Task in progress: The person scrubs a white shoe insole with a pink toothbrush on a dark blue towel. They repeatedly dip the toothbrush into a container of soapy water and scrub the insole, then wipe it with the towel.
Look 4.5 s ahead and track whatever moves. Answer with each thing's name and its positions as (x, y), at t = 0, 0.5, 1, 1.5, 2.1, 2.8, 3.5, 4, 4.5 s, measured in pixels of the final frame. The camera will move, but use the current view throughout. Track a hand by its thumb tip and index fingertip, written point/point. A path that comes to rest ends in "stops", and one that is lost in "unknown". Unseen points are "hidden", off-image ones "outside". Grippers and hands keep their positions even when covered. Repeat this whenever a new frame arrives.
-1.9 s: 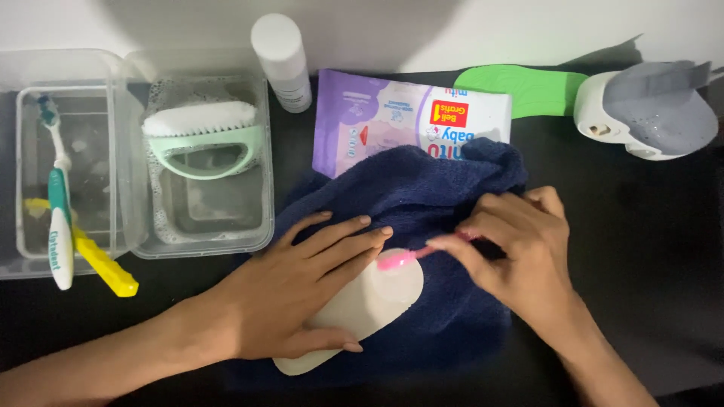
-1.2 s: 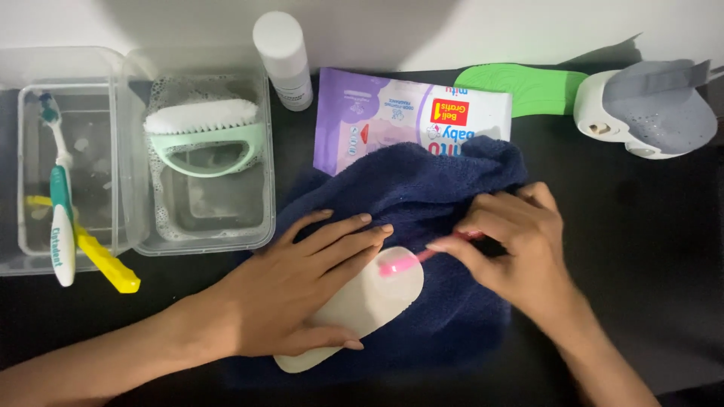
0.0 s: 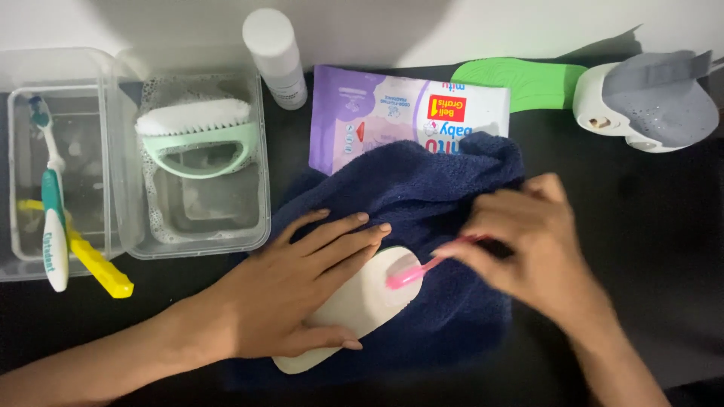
pink toothbrush: (462, 242) (470, 250) (462, 240) (462, 260) (446, 241) (438, 240) (449, 254) (445, 264) (433, 276)
right hand: (434, 255)/(463, 249) (444, 265)/(473, 260) (435, 246)/(466, 245) (435, 277)/(461, 272) (415, 245)/(447, 246) (410, 242)/(442, 242) (424, 265)/(456, 259) (419, 278)/(455, 266) (405, 285)/(439, 277)

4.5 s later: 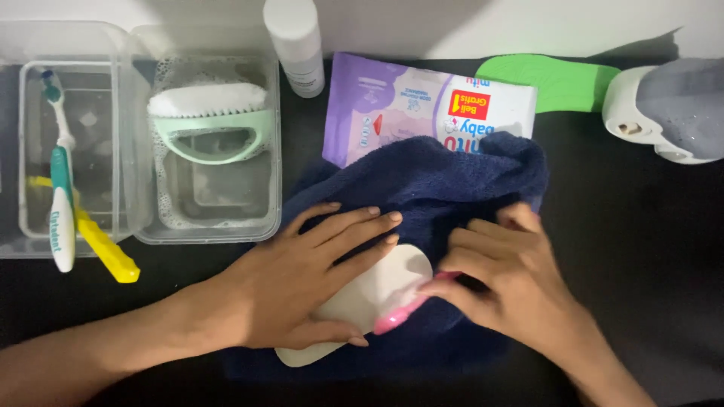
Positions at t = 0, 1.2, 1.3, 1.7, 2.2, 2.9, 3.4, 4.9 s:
pink toothbrush: (443, 278) (444, 272) (422, 271) (425, 248) (427, 276) (427, 274) (452, 268) (489, 258)
white shoe insole: (356, 303) (355, 304) (353, 303) (354, 304) (350, 303) (354, 304) (354, 305) (379, 273)
left hand: (369, 345)/(395, 236) (370, 345)/(391, 237) (372, 344)/(391, 236) (367, 345)/(391, 239) (369, 346)/(390, 236) (369, 344)/(391, 235) (368, 345)/(389, 239) (371, 329)/(381, 259)
right hand: (414, 286)/(449, 280) (413, 285)/(449, 274) (393, 286)/(423, 271) (398, 255)/(431, 251) (401, 290)/(436, 277) (398, 287)/(433, 271) (422, 282)/(457, 273) (479, 248)/(508, 247)

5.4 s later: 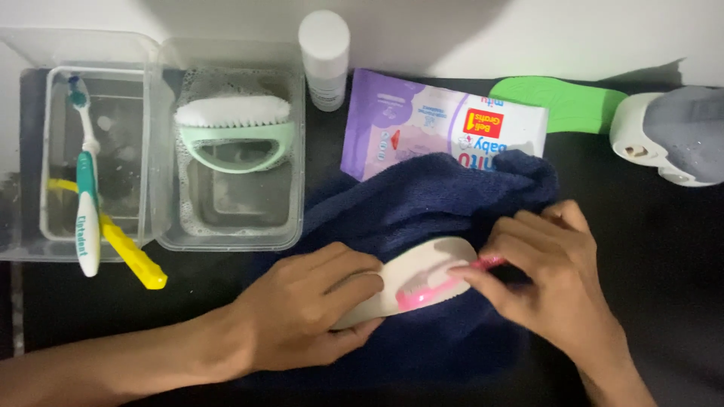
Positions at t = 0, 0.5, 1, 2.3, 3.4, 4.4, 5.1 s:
pink toothbrush: (476, 267) (460, 277) (485, 268) (486, 276) (469, 282) (451, 307) (452, 296)
white shoe insole: (394, 287) (395, 284) (400, 284) (405, 277) stops
left hand: (380, 311)/(377, 291) (378, 322)/(373, 285) (382, 322)/(370, 291) (389, 358)/(377, 331) (389, 356)/(381, 332) (386, 351)/(376, 328) (382, 343)/(371, 332)
right hand: (448, 268)/(488, 270) (429, 282)/(472, 278) (463, 271)/(499, 269) (461, 272)/(495, 275) (444, 296)/(474, 284) (427, 318)/(464, 305) (434, 304)/(460, 301)

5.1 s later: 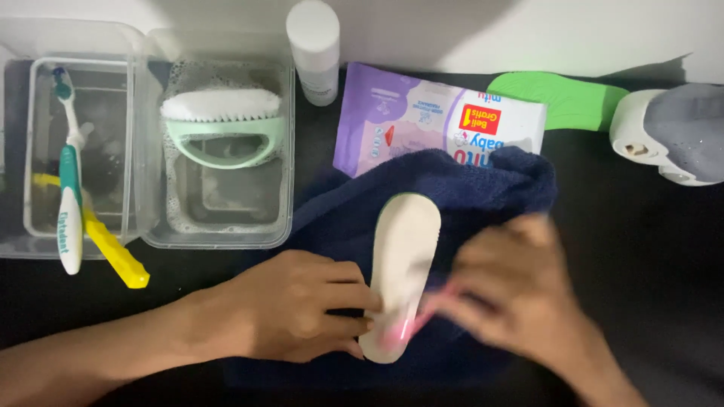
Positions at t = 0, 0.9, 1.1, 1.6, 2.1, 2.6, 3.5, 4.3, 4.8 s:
pink toothbrush: (445, 294) (436, 305) (459, 265) (422, 315) (460, 287) (450, 292) (426, 317) (426, 291) (423, 292)
left hand: (372, 343)/(362, 331) (371, 342)/(358, 337) (369, 340)/(363, 336) (369, 352)/(363, 329) (371, 342)/(359, 324) (370, 350)/(362, 326) (374, 346)/(360, 328) (358, 355)/(373, 314) (354, 352)/(402, 272)
right hand: (426, 303)/(453, 299) (408, 312)/(442, 306) (435, 259)/(480, 261) (392, 322)/(430, 311) (433, 294)/(472, 288) (421, 300)/(462, 294) (396, 326)/(441, 315) (394, 295)/(436, 292) (390, 301)/(437, 295)

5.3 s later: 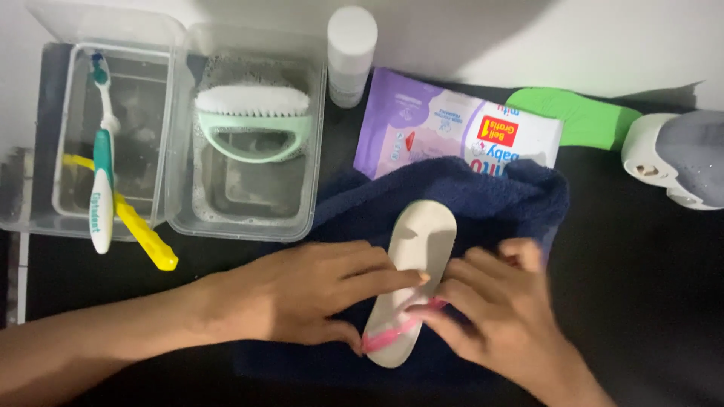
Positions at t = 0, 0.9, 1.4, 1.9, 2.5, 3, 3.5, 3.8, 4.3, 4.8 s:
pink toothbrush: (436, 304) (443, 290) (457, 281) (493, 253) (503, 254) (468, 309) (494, 264) (486, 269) (467, 288) (517, 234)
left hand: (371, 356)/(421, 277) (372, 351)/(382, 302) (373, 349)/(377, 298) (369, 344)/(390, 294) (377, 331)/(389, 317) (381, 337)/(397, 309) (376, 337)/(392, 312) (374, 335)/(390, 310) (374, 337)/(390, 314) (381, 324)/(379, 326)
right hand: (407, 309)/(437, 305) (417, 291)/(453, 292) (426, 284)/(463, 287) (469, 242)/(511, 269) (484, 238)/(516, 264) (456, 283)/(491, 310) (505, 233)/(521, 270) (502, 240)/(505, 280) (473, 260)/(479, 295) (542, 207)/(545, 245)

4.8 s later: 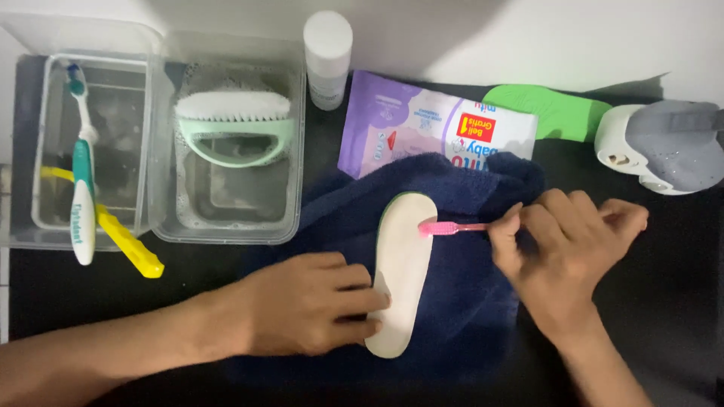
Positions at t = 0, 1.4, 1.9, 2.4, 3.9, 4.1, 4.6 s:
pink toothbrush: (498, 226) (491, 237) (468, 249) (480, 249) (451, 240) (441, 254) (462, 239)
white shoe insole: (402, 275) (382, 318) stops
left hand: (371, 321)/(369, 322) (368, 347)/(407, 248) (368, 350)/(403, 244) (369, 350)/(403, 246) (369, 359)/(404, 240) (369, 358)/(402, 238) (368, 357)/(402, 231)
right hand: (520, 199)/(525, 235) (459, 247)/(501, 244) (436, 264)/(462, 267) (456, 272)/(478, 259) (423, 254)/(449, 252) (407, 267)/(448, 260) (423, 248)/(468, 244)

